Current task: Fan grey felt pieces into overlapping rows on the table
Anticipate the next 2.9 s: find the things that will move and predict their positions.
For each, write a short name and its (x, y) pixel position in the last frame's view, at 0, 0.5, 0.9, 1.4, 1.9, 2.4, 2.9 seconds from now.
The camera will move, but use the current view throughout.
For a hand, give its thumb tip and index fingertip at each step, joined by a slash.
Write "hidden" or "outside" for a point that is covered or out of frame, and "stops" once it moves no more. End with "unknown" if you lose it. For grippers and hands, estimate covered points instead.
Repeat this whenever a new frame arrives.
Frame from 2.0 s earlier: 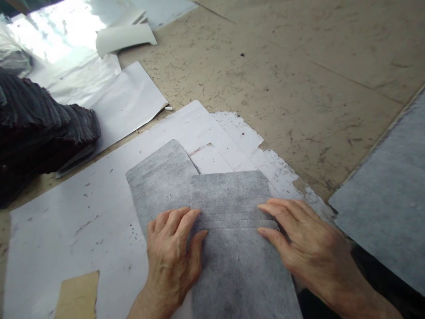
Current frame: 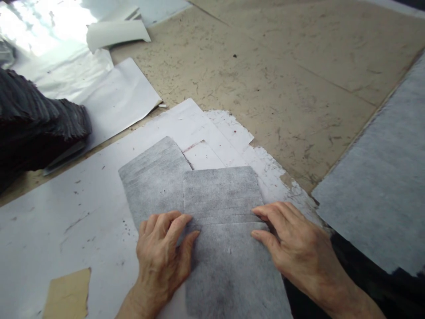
left hand: (192, 228)/(191, 220) (195, 228)/(185, 232) (190, 225)/(184, 238) (191, 225)/(186, 239) (195, 240)/(191, 229) (187, 235)/(183, 247) (188, 234)/(186, 246)
right hand: (260, 224)/(258, 217) (261, 224)/(267, 231) (264, 224)/(267, 233) (265, 225)/(270, 236) (262, 237)/(258, 225) (265, 229)/(272, 241) (262, 228)/(273, 243)

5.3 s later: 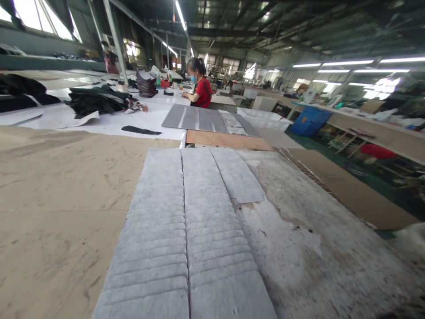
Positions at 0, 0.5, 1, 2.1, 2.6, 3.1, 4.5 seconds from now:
stack of grey felt pieces: hidden hidden (260, 214) (255, 201) (255, 200) (252, 200) (256, 201)

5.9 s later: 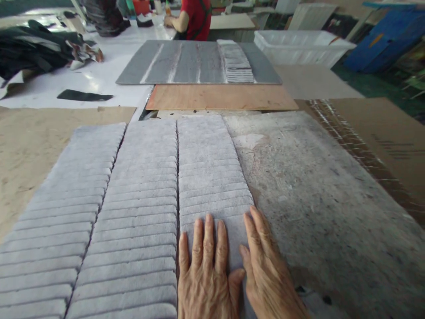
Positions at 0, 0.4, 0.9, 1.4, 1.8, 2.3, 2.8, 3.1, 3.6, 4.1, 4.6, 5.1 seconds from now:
left hand: (230, 262)/(222, 226) (235, 260)/(222, 224) (238, 264)/(223, 224) (237, 261)/(223, 223) (198, 238)/(196, 213) (187, 230)/(184, 243) (183, 228)/(183, 246) (184, 227)/(179, 227) (183, 269)/(198, 251) stops
right hand: (246, 245)/(249, 213) (270, 231)/(264, 219) (251, 220)/(254, 218) (247, 215)/(266, 231) (244, 216)/(265, 229) (246, 216)/(266, 230) (246, 215)/(266, 230) (245, 216)/(261, 228) (244, 215)/(255, 213) outside outside outside

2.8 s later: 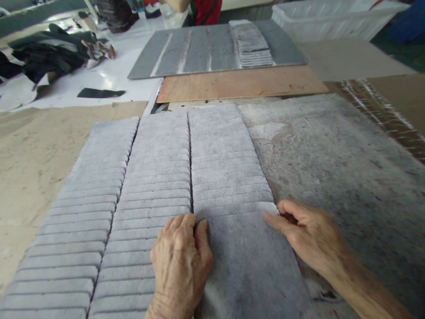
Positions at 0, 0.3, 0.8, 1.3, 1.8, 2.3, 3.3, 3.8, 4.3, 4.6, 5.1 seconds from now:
stack of grey felt pieces: (239, 214) (237, 214) (238, 219) (234, 221) (233, 221) (233, 222) hidden hidden hidden hidden hidden
left hand: (197, 222)/(198, 240) (198, 221)/(193, 221) (198, 263)/(214, 246) stops
right hand: (266, 212)/(290, 229) (264, 212)/(283, 227) (263, 211)/(276, 210) outside outside outside unknown

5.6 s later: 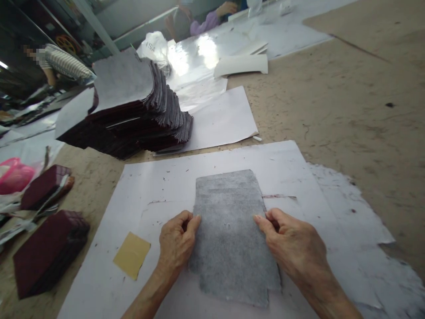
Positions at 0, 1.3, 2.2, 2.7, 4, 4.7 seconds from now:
left hand: (198, 216)/(190, 233) (198, 216)/(197, 201) (197, 213)/(191, 221) (197, 213)/(197, 199) (199, 212)/(193, 210) (199, 210)/(192, 216)
right hand: (259, 217)/(268, 233) (261, 215)/(257, 197) (260, 212)/(269, 224) (259, 209)/(254, 190) (258, 209)/(266, 218) (259, 209)/(271, 220)

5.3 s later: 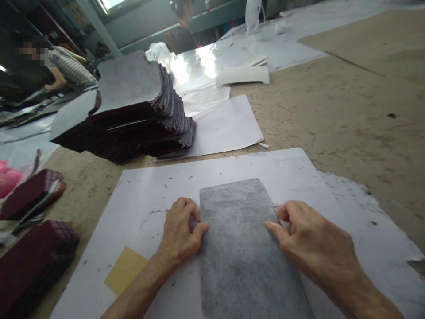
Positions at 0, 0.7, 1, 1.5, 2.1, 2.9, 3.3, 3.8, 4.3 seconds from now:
left hand: (203, 222)/(197, 221) (205, 222)/(198, 224) (204, 223)/(195, 231) (203, 224)/(195, 232) (204, 224)/(194, 234) (203, 226)/(196, 230) (204, 226)/(206, 202) (206, 229)/(196, 239) (206, 228)/(193, 242)
right hand: (271, 220)/(277, 217) (271, 221)/(276, 223) (268, 214)/(279, 229) (267, 215)/(282, 230) (268, 217)/(281, 230) (271, 219)/(278, 221) (267, 213)/(256, 193) (267, 218)/(274, 223) (268, 215)/(277, 225)

